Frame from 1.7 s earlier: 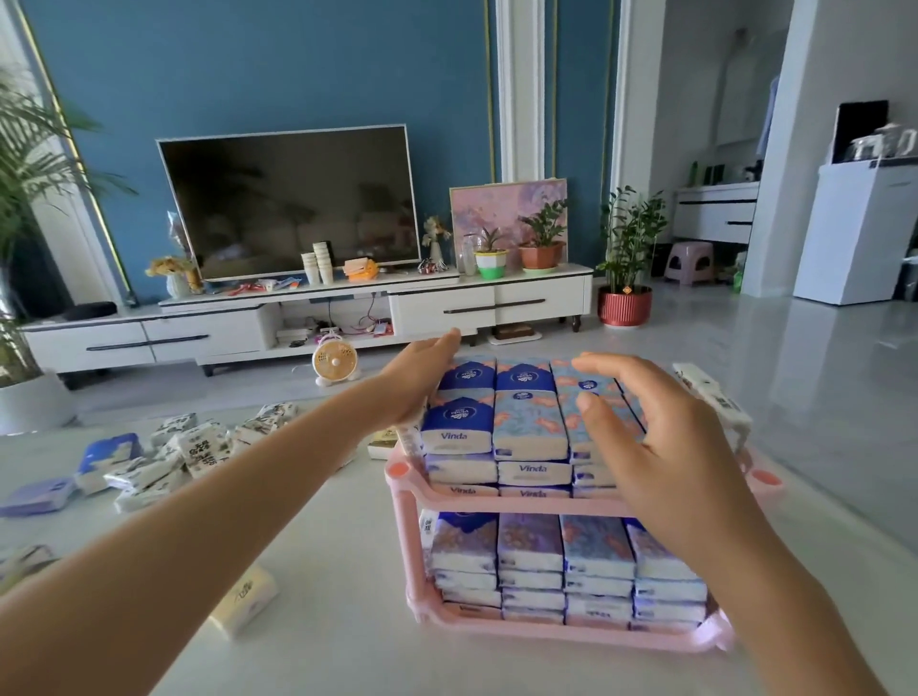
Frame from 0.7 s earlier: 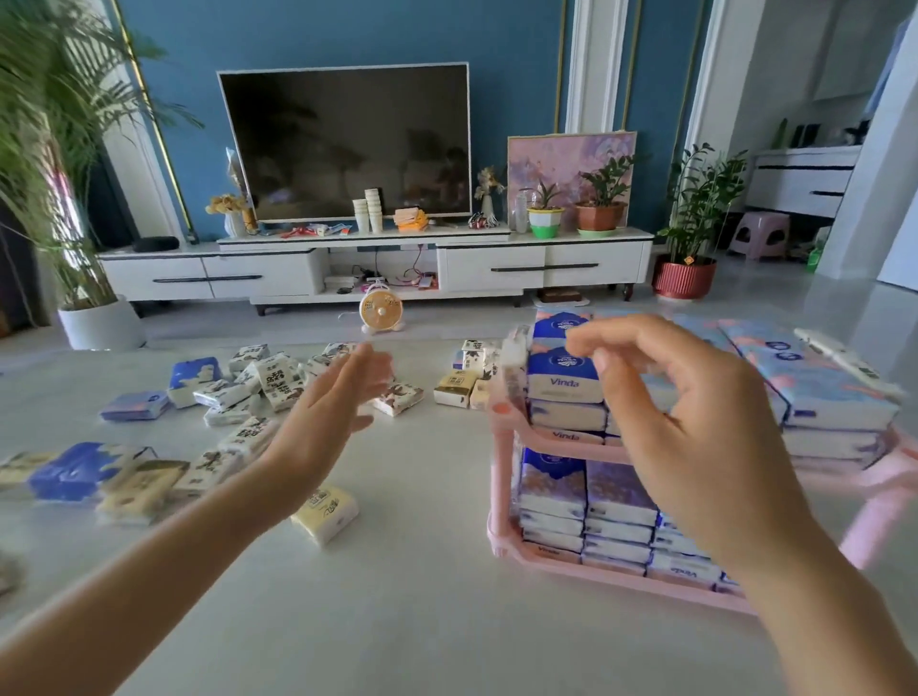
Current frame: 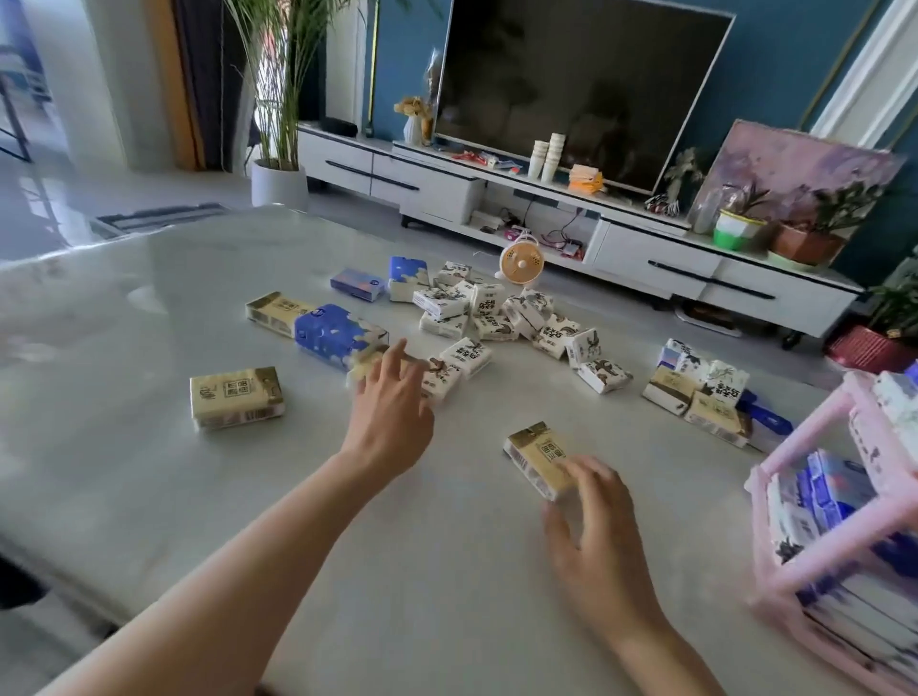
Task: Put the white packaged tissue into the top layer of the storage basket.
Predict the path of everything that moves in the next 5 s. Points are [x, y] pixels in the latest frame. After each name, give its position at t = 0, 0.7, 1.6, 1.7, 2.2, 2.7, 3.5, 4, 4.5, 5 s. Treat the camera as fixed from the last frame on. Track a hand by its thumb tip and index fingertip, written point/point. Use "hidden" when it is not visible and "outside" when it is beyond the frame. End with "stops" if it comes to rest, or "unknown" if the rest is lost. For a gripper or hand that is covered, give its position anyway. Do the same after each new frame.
white printed tissue pack: [438, 377] [435, 380] [408, 525] [408, 537] [410, 583] [458, 595] outside outside outside outside
white printed tissue pack: [465, 356] hidden [449, 482] [453, 498] [500, 564] [571, 622] outside outside outside outside
left hand: [425, 392]/[425, 348] [383, 432]/[374, 396] [400, 539]/[449, 465] [427, 573]/[446, 466] [453, 620]/[455, 522] outside/[492, 542] outside outside outside [484, 368]/[507, 360]
right hand: [548, 493]/[549, 464] [405, 397]/[431, 360] [348, 560]/[419, 459] [350, 583]/[426, 473] [473, 663]/[500, 531] [555, 691]/[569, 578] outside outside outside [605, 328]/[614, 292]

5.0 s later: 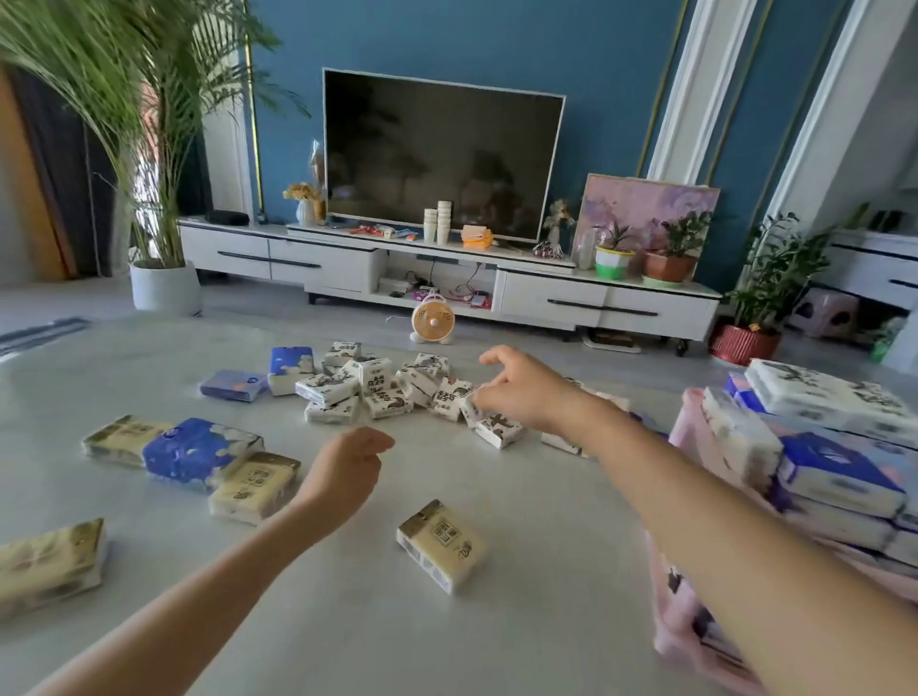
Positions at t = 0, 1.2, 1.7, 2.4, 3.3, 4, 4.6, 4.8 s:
white printed tissue pack: [472, 409] hidden [459, 386] outside outside stops
white printed tissue pack: [498, 429] [494, 423] [502, 415] outside outside outside stops
left hand: [363, 456]/[389, 440] [497, 428]/[504, 385] [471, 422]/[472, 350] outside [873, 330]/[821, 366] [844, 298]/[772, 314] [351, 399]/[365, 405] [342, 457]/[347, 441]
right hand: [467, 395]/[474, 355] [478, 431]/[509, 397] [468, 436]/[490, 376] outside outside outside [544, 517]/[529, 472] [465, 475]/[465, 454]

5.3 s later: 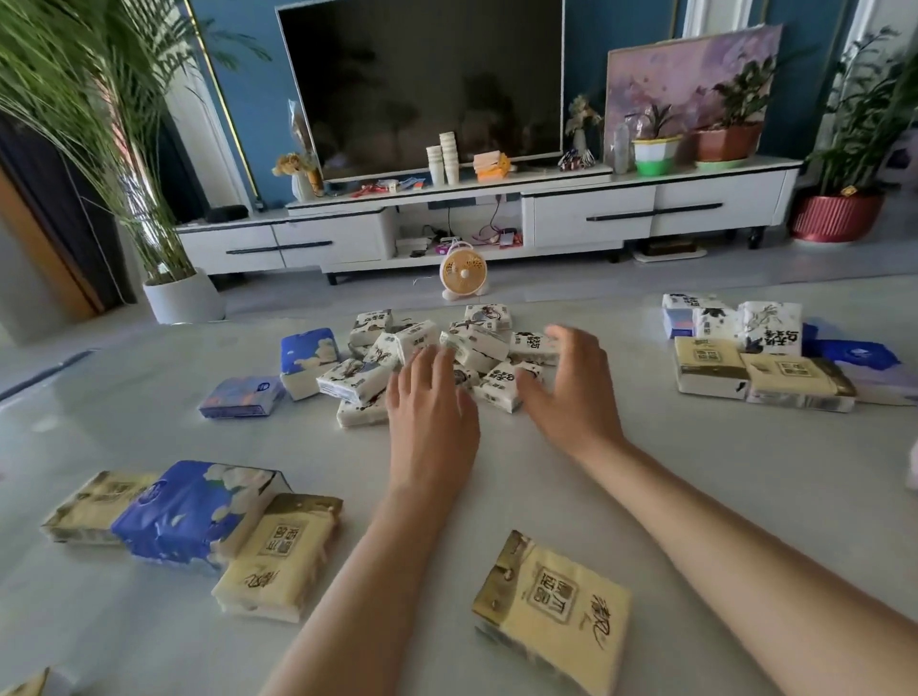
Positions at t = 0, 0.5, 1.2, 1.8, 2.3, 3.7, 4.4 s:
white printed tissue pack: [457, 385] [459, 384] outside hidden hidden outside outside
white printed tissue pack: [506, 383] [500, 387] hidden hidden outside outside outside
left hand: [458, 392]/[447, 354] [468, 393]/[436, 365] outside unknown
right hand: [517, 369]/[545, 327] [473, 396]/[501, 354] unknown

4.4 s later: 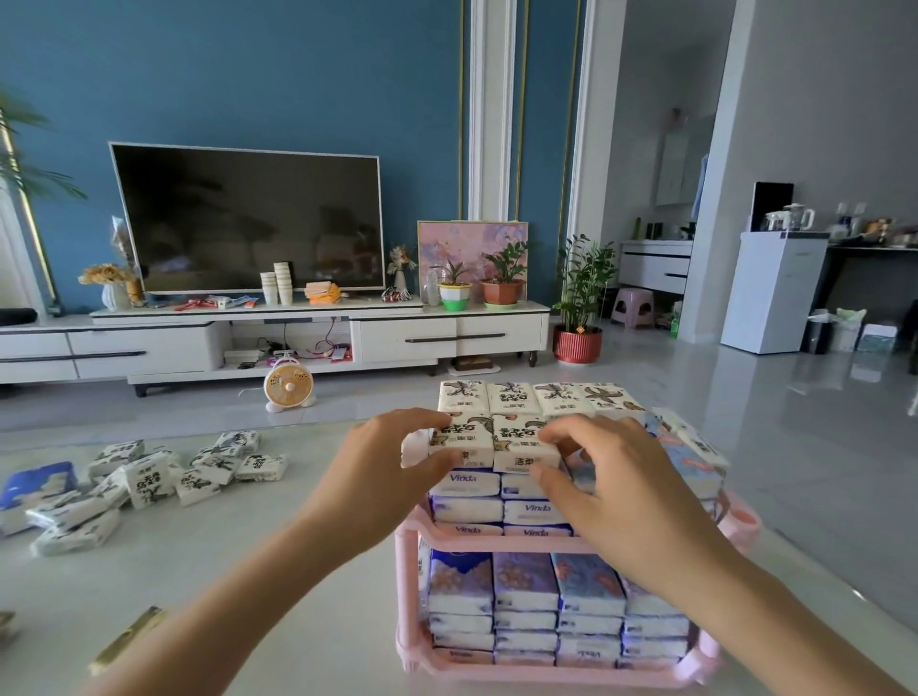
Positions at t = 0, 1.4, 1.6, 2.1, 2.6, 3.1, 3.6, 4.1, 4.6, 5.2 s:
white printed tissue pack: [199, 484] [199, 484] [199, 484] [171, 496] [134, 512] [244, 473] [586, 399] [606, 449] [588, 443] [585, 440]
white printed tissue pack: hidden hidden hidden hidden [169, 500] [274, 470] [709, 381] [654, 450] [654, 441] [656, 438]
left hand: [459, 438]/[456, 401] [74, 592]/[99, 554] [130, 541]/[139, 509] [101, 540]/[118, 507] [106, 519]/[95, 517] [230, 448]/[259, 425] [564, 357]/[594, 351] [623, 423]/[598, 373] [613, 448]/[593, 391] [636, 323]/[604, 359]
right hand: [530, 453]/[527, 423] [146, 593]/[127, 574] [165, 546]/[177, 500] [162, 499]/[203, 461] [114, 527]/[164, 498] [216, 514]/[250, 428] [686, 397]/[703, 374] [656, 482]/[635, 424] [673, 462]/[644, 426] [674, 449]/[650, 414]

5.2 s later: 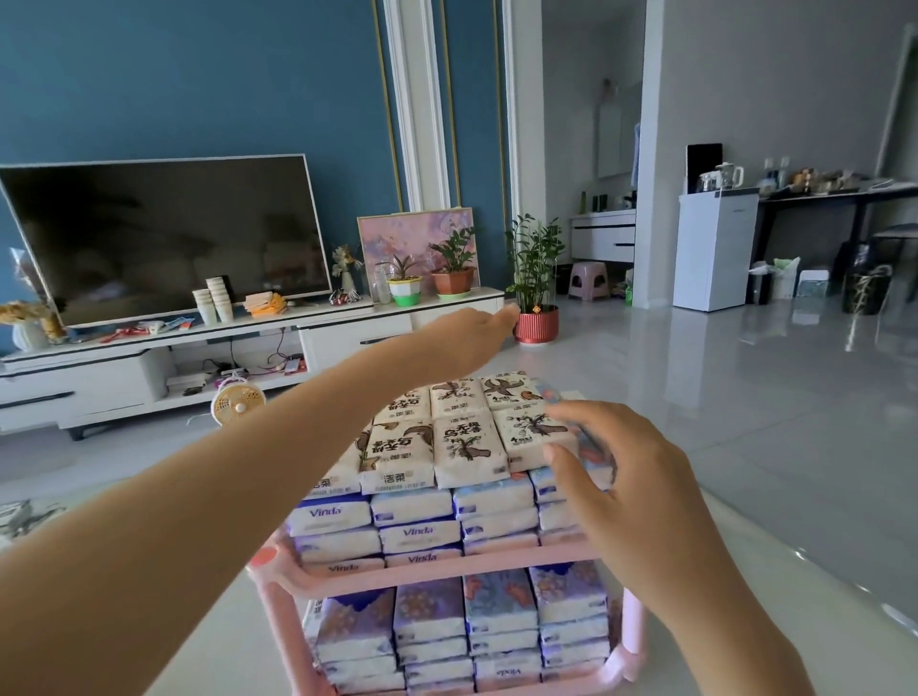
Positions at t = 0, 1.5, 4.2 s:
left hand: [521, 305]/[503, 347] [424, 319]/[432, 349] outside/[1, 657]
right hand: [551, 446]/[531, 408] [472, 463]/[488, 396] [12, 637]/[21, 644]

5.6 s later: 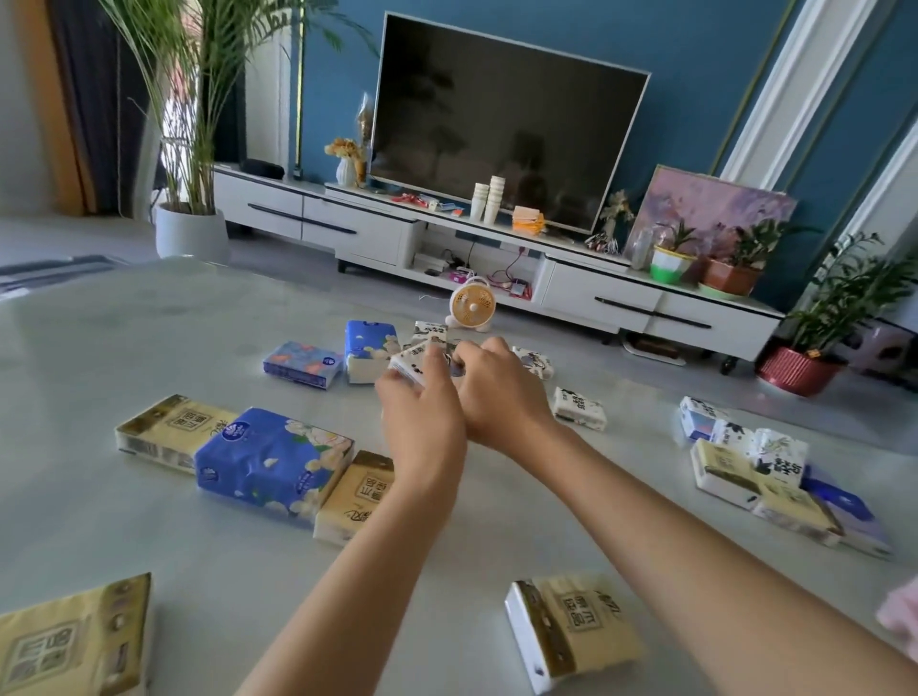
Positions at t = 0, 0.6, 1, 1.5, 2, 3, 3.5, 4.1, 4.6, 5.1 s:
white printed tissue pack: [417, 362] outside outside outside outside stops
white printed tissue pack: [400, 418] [400, 418] [400, 418] [400, 418] [400, 418] [400, 418] [383, 419] [715, 381] outside outside
white printed tissue pack: [578, 408] [578, 408] [578, 408] [578, 408] [578, 408] [578, 408] [563, 403] [773, 313] outside outside
left hand: [431, 351]/[418, 369] outside outside outside outside [492, 426]/[460, 367] [460, 445]/[417, 392] [822, 427]/[714, 279] outside outside
right hand: [425, 377]/[454, 366] outside outside outside outside [588, 475]/[588, 428] [554, 416]/[566, 374] [742, 301]/[734, 255] outside outside

